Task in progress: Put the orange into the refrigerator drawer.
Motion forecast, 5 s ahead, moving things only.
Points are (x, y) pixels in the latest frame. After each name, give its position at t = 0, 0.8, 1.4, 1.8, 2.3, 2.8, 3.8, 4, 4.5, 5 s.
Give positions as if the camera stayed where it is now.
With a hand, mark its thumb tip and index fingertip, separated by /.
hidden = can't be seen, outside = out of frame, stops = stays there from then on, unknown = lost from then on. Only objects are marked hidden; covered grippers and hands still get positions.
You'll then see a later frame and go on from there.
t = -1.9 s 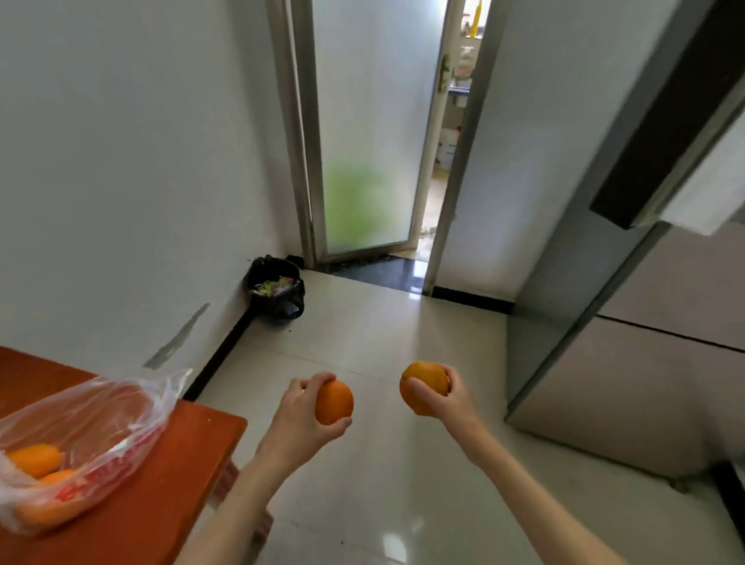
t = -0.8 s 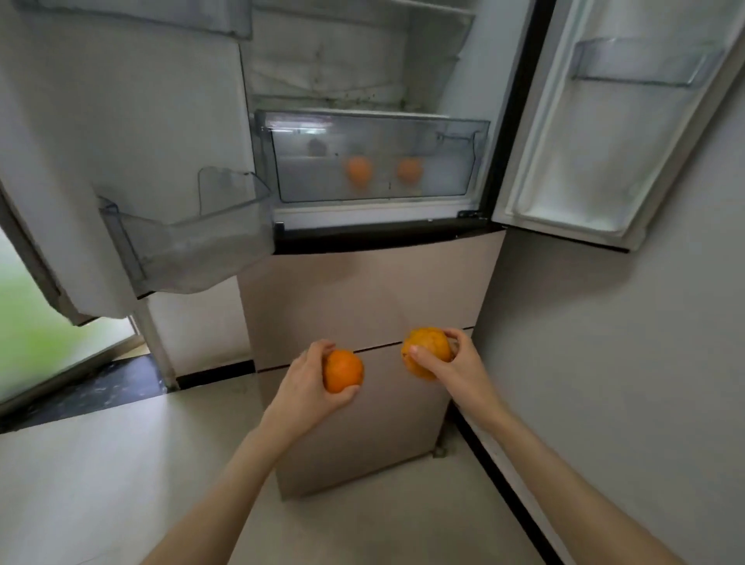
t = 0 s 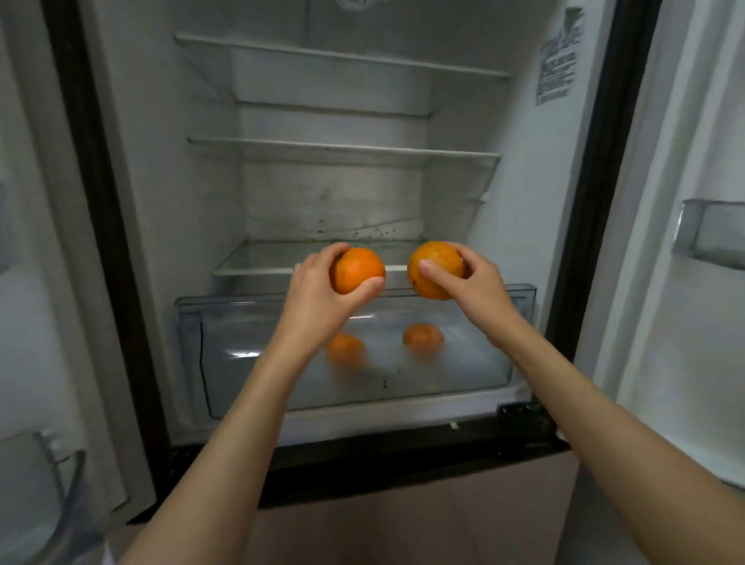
small deep-orange orange: (357, 271) (368, 332) (414, 310) stops
large yellowish orange: (435, 269) (422, 310) (378, 335) stops
left hand: (380, 279)/(351, 243) (370, 297)/(370, 291) (359, 252)/(349, 230) (306, 369)/(280, 324) unknown
right hand: (419, 262)/(433, 243) (419, 293)/(415, 293) (387, 256)/(385, 243) (331, 359)/(332, 303) outside unknown

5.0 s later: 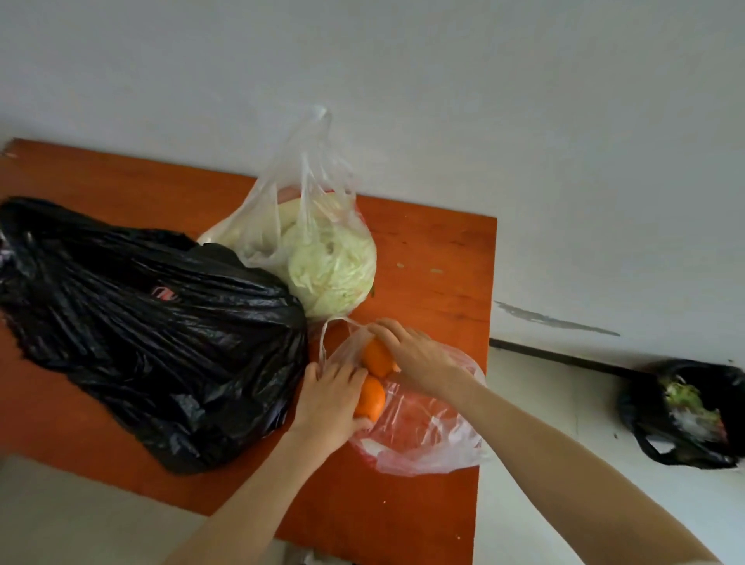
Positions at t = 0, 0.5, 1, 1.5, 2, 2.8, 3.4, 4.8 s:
bright orange: (367, 397) (364, 400) (365, 408) (377, 368) (448, 426) hidden hidden hidden
round orange: (380, 355) (379, 357) (411, 367) (444, 354) outside hidden hidden hidden
clear plastic bag with red print: (410, 402) (405, 408) (408, 429) (407, 422) stops
left hand: (374, 411)/(370, 357) (372, 422)/(367, 350) (347, 416)/(383, 369) (400, 400)/(372, 345) (448, 508)/(464, 413) unknown
right hand: (389, 372)/(369, 323) (383, 377)/(360, 327) (403, 390)/(403, 339) (416, 375)/(447, 321) outside unknown

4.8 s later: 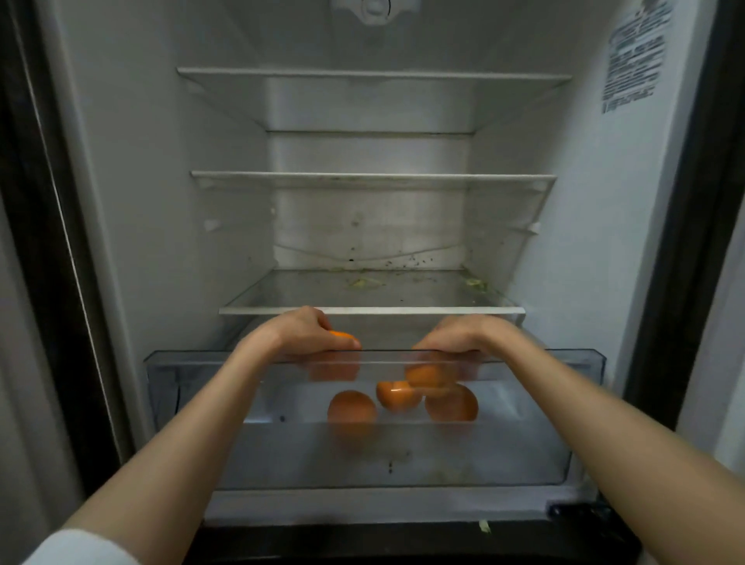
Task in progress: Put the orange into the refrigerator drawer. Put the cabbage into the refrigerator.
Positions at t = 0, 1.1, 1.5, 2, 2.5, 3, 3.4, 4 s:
bright orange: (334, 355) (270, 370) (270, 370) (270, 370) (270, 370) (270, 370) hidden hidden
round orange: (431, 372) (391, 364) (391, 364) (391, 364) (391, 364) hidden hidden hidden
clear plastic refrigerator drawer: (375, 419) (369, 401) (372, 369) (377, 361) (370, 368) (370, 368) hidden hidden
left hand: (362, 343)/(336, 340) (355, 367)/(357, 335) (358, 349)/(358, 303) (359, 343)/(356, 304) (290, 492)/(286, 428) unknown
right hand: (404, 363)/(424, 370) (426, 366)/(426, 323) (413, 352)/(418, 306) (404, 352)/(414, 308) (343, 480)/(345, 414) unknown

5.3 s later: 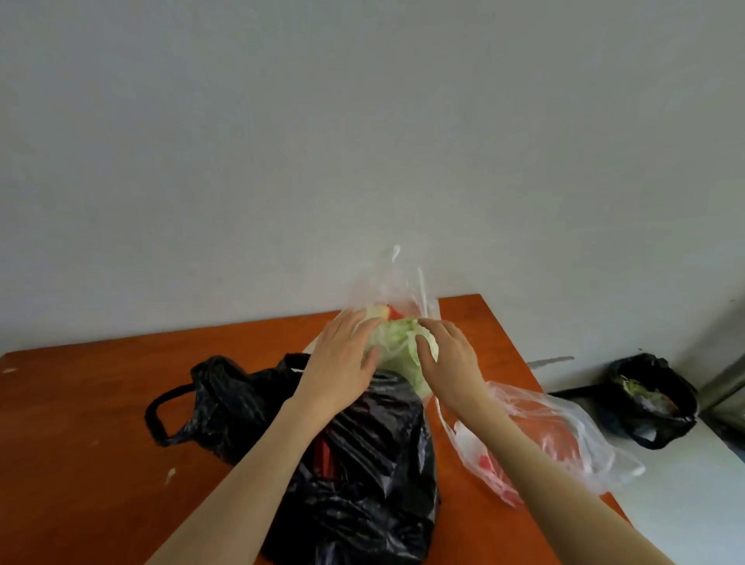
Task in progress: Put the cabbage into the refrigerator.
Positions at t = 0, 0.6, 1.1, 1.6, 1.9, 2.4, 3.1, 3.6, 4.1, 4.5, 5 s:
green cabbage: (402, 354) (402, 354) (402, 354) (402, 354) (402, 354) (402, 354) (405, 334) (403, 341) (408, 342) (420, 351) (439, 364)
translucent plastic vegetable bag: (384, 326) (382, 333) (373, 338) (375, 350) (378, 343) (366, 351) (367, 323) (365, 328) (365, 329) (376, 330) (386, 329)
left hand: (377, 340)/(381, 311) (359, 316)/(367, 288) (405, 354)/(404, 357) (384, 367)/(369, 385) (375, 358)/(374, 363) (360, 362)/(358, 329) (405, 297)/(403, 301) (414, 312)/(408, 330) (411, 314)/(400, 321) (424, 331)/(419, 324) (433, 323)/(427, 304)
right hand: (418, 335)/(417, 317) (418, 333)/(432, 317) (430, 330)/(440, 351) (461, 368)/(463, 376) (472, 365)/(469, 370) (445, 342)/(436, 348) (408, 325)/(431, 323) (404, 337)/(431, 326) (427, 327)/(447, 323) (440, 342)/(448, 342) (486, 386)/(467, 399)

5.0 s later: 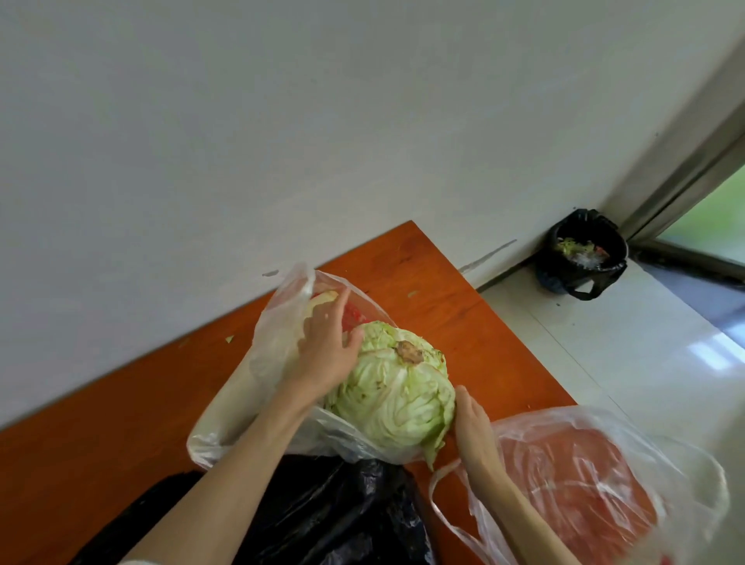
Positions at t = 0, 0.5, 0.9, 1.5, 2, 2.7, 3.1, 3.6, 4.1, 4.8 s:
green cabbage: (390, 388) (390, 380) (418, 291) hidden hidden hidden hidden hidden hidden hidden
translucent plastic vegetable bag: (297, 373) (358, 380) stops
left hand: (365, 325)/(349, 290) (400, 329)/(362, 317) (457, 271)/(373, 206) unknown
right hand: (458, 385)/(438, 412) (439, 362)/(413, 372) (484, 287)/(442, 284) unknown

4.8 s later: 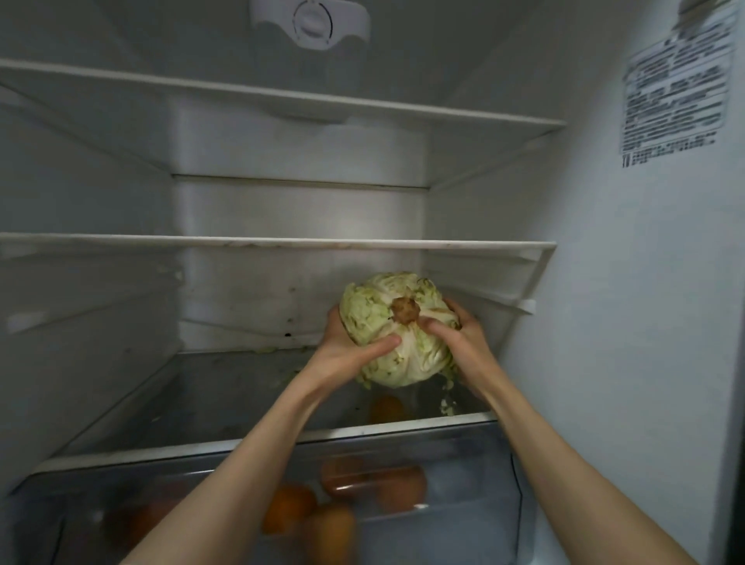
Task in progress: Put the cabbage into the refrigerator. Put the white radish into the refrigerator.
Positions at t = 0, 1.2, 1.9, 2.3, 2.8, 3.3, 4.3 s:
green cabbage: (396, 328) (435, 341) (469, 384) (469, 384) hidden hidden hidden
left hand: (399, 340)/(354, 299) (416, 362)/(400, 305) outside unknown
right hand: (418, 323)/(428, 299) (453, 370)/(478, 325) outside unknown

